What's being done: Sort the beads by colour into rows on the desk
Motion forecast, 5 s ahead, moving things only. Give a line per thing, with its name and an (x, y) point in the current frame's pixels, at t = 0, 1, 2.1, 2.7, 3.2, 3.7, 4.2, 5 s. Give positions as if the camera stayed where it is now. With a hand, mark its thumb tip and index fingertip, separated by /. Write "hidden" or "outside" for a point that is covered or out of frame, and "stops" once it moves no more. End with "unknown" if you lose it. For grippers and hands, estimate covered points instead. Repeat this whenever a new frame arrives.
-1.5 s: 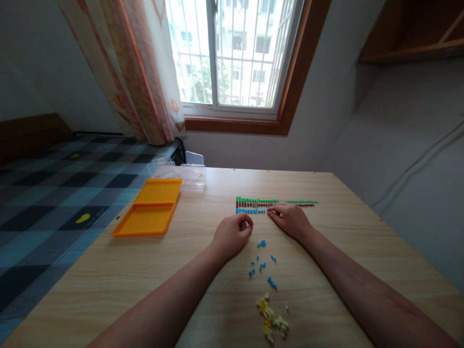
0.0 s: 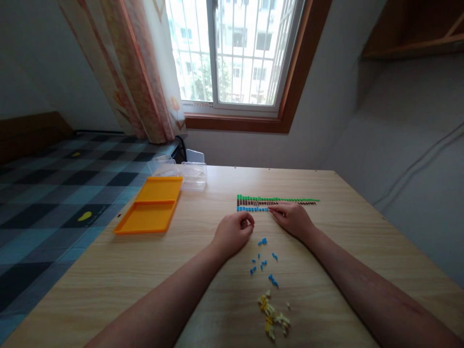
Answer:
small blue bead: (265, 240) (266, 239) (271, 227) (272, 218) (270, 210) stops
left hand: (249, 227)/(254, 227) (253, 238)/(258, 240) (255, 235)/(258, 237) (254, 233)/(258, 236) (254, 233)/(258, 236) (254, 233)/(258, 236) (252, 235)/(256, 233) (248, 226)/(245, 227)
right hand: (272, 212)/(267, 212) (273, 236)/(269, 238) (278, 228)/(271, 230) (276, 220)/(272, 222) (273, 210)/(268, 210) (273, 210)/(268, 210) (273, 214)/(267, 214) (274, 220)/(271, 223)

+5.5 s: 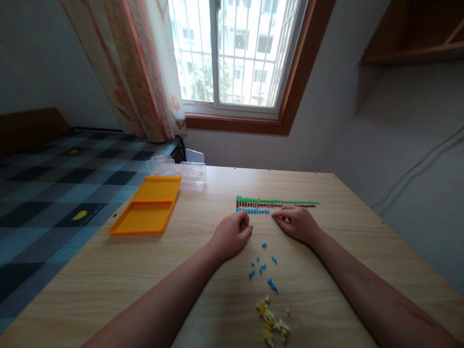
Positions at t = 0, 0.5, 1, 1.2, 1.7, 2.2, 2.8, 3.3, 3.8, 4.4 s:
small blue bead: (265, 246) (265, 246) (265, 246) (265, 246) (265, 246) (265, 246) (264, 246) (270, 240) (279, 226) (279, 221)
left hand: (249, 228)/(245, 231) (248, 228)/(246, 230) (249, 229)/(246, 231) (249, 229)/(246, 231) (250, 230)/(246, 231) (250, 231)/(247, 233) (256, 244)/(260, 246) stops
right hand: (277, 217)/(272, 218) (276, 214)/(269, 213) (276, 214)/(269, 213) (276, 214)/(269, 212) (276, 214)/(269, 212) (277, 214)/(270, 212) (267, 248)/(269, 248) (274, 240)/(276, 242) (284, 225)/(282, 223) (283, 221)/(278, 224)

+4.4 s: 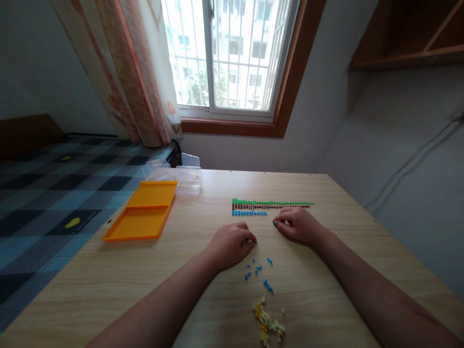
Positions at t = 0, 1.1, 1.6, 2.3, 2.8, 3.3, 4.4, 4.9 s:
small blue bead: (274, 222) (268, 214) stops
small blue bead: (256, 244) (256, 244) (256, 244) (259, 245) (269, 232) (270, 214) stops
right hand: (278, 223)/(274, 226) (272, 216)/(267, 215) (273, 215)/(267, 214) (268, 243)/(262, 249) (273, 233)/(269, 235) (274, 215)/(269, 215) stops

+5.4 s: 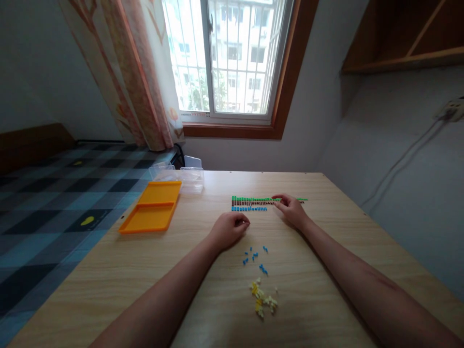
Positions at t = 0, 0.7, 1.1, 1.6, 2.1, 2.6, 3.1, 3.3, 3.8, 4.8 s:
small blue bead: (262, 267) (262, 267) (262, 267) (262, 267) (264, 265) (267, 258) (279, 227) (276, 222) (270, 209) (268, 208)
small blue bead: hidden hidden (245, 263) (245, 263) (244, 262) (243, 260) (241, 235) (242, 234) stops
left hand: (246, 225)/(249, 227) (247, 239)/(250, 240) (248, 241)/(246, 241) (245, 255)/(242, 249) (247, 266)/(247, 262) (243, 264)/(246, 264) (241, 238)/(241, 238) (242, 235)/(241, 234) (241, 234)/(243, 234) (240, 237)/(245, 236)
right hand: (274, 203)/(272, 202) (266, 238)/(273, 241) (270, 255)/(262, 256) (276, 263)/(262, 267) (272, 264)/(264, 270) (275, 258)/(269, 263) (282, 228)/(279, 230) (278, 224)/(276, 224) (272, 209)/(269, 210) (271, 209)/(267, 209)

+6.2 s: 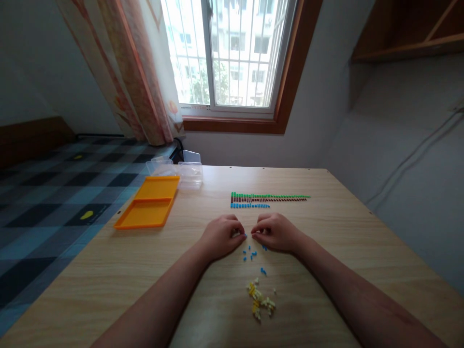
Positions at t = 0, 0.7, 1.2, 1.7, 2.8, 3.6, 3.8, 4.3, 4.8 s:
small blue bead: (246, 236) (268, 207) (271, 206) stops
left hand: (243, 237)/(244, 237) (239, 233)/(243, 235) (238, 232)/(243, 234) (238, 231)/(243, 234) (238, 231)/(243, 233) (247, 242)/(247, 243) (250, 243)/(248, 242) (244, 247)/(244, 241) (241, 238)/(237, 236)
right hand: (256, 235)/(252, 237) (270, 209)/(267, 211) (274, 205)/(272, 207) (273, 206)/(271, 207) (274, 206)/(272, 207) (276, 200)/(277, 209) (271, 210)/(273, 218) (274, 234)/(271, 239) (272, 252)/(266, 252)

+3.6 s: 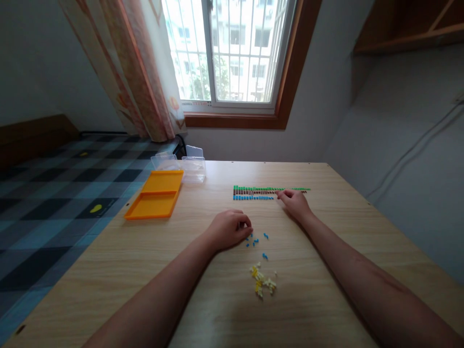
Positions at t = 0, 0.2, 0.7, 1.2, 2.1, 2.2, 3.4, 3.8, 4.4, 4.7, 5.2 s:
small blue bead: (266, 236) (266, 236) (266, 236) (266, 236) (266, 235) (266, 235) (262, 233) (260, 228) stops
left hand: (249, 230)/(249, 231) (251, 232)/(250, 231) (246, 235)/(246, 229) (243, 227)/(239, 225) (246, 231)/(241, 231) (244, 235)/(243, 234) (251, 245)/(255, 246) (247, 231)/(252, 233) (242, 222)/(247, 225) stops
right hand: (276, 192)/(277, 201) (272, 201)/(273, 209) (274, 223)/(272, 228) (272, 239)/(266, 239) (271, 228)/(263, 227) (272, 231)/(266, 231) (266, 235)/(261, 237) (263, 229)/(259, 232) (271, 249)/(266, 252) (269, 255)/(264, 259) (269, 249)/(264, 255)

